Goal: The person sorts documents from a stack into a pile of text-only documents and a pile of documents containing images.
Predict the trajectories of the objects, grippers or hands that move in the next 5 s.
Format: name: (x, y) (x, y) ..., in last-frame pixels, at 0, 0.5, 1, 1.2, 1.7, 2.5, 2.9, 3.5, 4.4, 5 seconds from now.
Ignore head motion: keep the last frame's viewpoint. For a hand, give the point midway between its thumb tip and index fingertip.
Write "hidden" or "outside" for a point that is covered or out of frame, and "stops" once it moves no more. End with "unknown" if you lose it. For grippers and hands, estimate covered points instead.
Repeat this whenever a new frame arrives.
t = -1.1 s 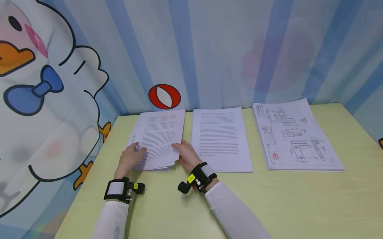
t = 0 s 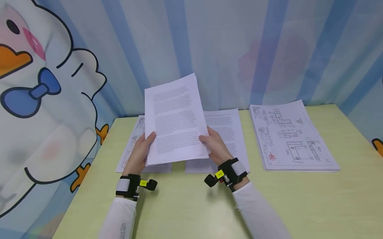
text-only paper document: (175, 120) (204, 120) (218, 134) (219, 138) stops
technical drawing paper document: (137, 133) (137, 133) (137, 133) (137, 133) (137, 133) (137, 133) (137, 133) (137, 133) (158, 143) (158, 143)
left hand: (156, 130) (183, 129) (196, 139) (195, 142) (192, 142) (182, 137) (158, 135) (139, 144) (141, 146) (141, 147)
right hand: (198, 129) (228, 128) (242, 136) (241, 138) (237, 142) (233, 132) (212, 130) (183, 139) (176, 141) (176, 143)

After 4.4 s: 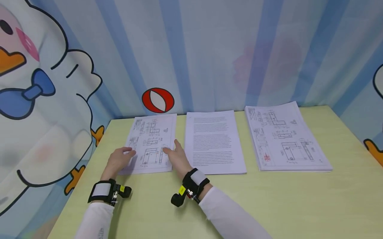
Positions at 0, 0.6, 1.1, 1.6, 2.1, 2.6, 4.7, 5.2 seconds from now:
technical drawing paper document: (150, 142) (151, 144) (155, 142) (158, 129) (182, 116) (218, 111) (281, 135) (281, 135)
left hand: (137, 148) (137, 149) (142, 150) (141, 140) (163, 130) (195, 126) unknown
right hand: (172, 141) (171, 144) (166, 151) (174, 142) (202, 132) (235, 125) (303, 142) (305, 137)

